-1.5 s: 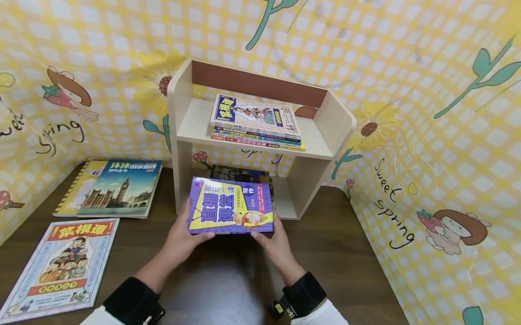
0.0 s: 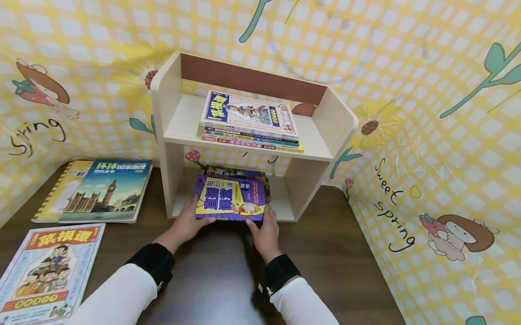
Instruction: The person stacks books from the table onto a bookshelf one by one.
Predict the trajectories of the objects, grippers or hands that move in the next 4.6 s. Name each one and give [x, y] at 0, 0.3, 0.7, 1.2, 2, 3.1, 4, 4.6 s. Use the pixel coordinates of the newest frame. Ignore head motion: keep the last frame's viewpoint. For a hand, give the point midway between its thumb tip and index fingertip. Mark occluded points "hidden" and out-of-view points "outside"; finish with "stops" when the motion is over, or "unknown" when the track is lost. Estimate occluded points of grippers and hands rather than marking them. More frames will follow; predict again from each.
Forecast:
purple and yellow book: [231, 198] [232, 192] [235, 187] [236, 184] [237, 183] [236, 188] stops
left hand: [201, 202] [205, 197] [206, 191] [208, 189] [208, 188] [125, 222] [88, 206] [80, 206]
right hand: [250, 211] [251, 207] [252, 201] [251, 197] [250, 198] [225, 252] [200, 274] [208, 271]

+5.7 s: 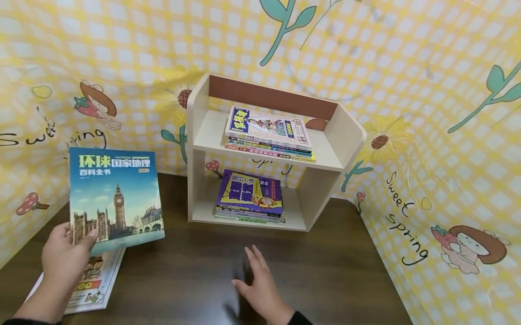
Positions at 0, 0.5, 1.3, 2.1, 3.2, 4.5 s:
blue geography book with Big Ben cover: [116, 197] [150, 222] [219, 224] [229, 241] [238, 265] [237, 217]
left hand: [78, 224] [117, 249] [189, 250] [185, 249] [192, 250] [187, 229]
right hand: [231, 261] [228, 245] [244, 242] [254, 244] [263, 249] [279, 199]

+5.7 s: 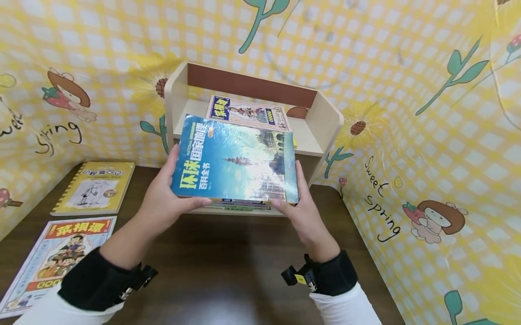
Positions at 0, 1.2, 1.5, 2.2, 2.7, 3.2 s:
blue geography book with Big Ben cover: [237, 162] [252, 120] [251, 116] [250, 108] stops
left hand: [187, 168] [216, 118] [217, 115] [221, 110] [221, 110] [214, 108]

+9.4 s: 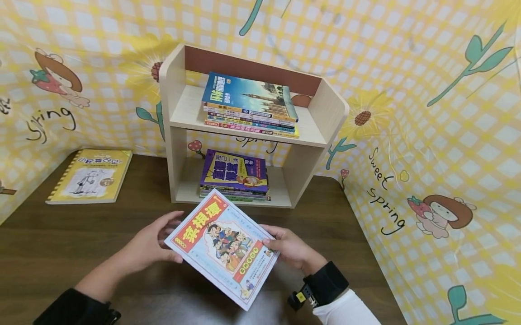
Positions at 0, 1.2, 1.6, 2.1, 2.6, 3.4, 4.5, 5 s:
pale blue cartoon book with red title: [224, 247] [224, 229] [223, 215] [221, 205] [224, 201] [227, 199] [233, 178] [236, 173]
left hand: [177, 232] [183, 227] [183, 218] [185, 210] [190, 206] [199, 201] [206, 183] [210, 178]
right hand: [249, 232] [247, 205] [253, 190] [251, 198] [248, 205] [246, 205] [252, 192] [253, 186]

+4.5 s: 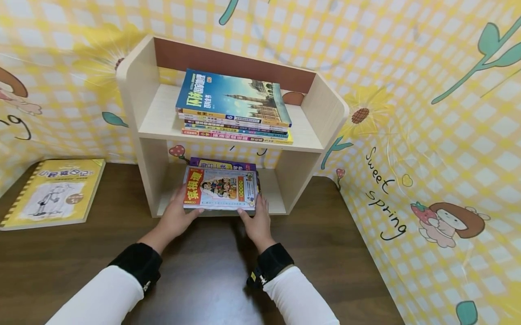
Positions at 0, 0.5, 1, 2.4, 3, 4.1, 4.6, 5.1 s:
yellow diary book: [55, 193] [55, 193] [55, 193] [55, 193] [55, 193] [55, 201] [55, 207] [51, 219]
left hand: [189, 195] [194, 188] [193, 185] [144, 227] [54, 211] [20, 226] [45, 224] [36, 247]
right hand: [242, 201] [243, 194] [238, 191] [231, 230] [198, 265] [204, 273] [207, 273] [210, 273]

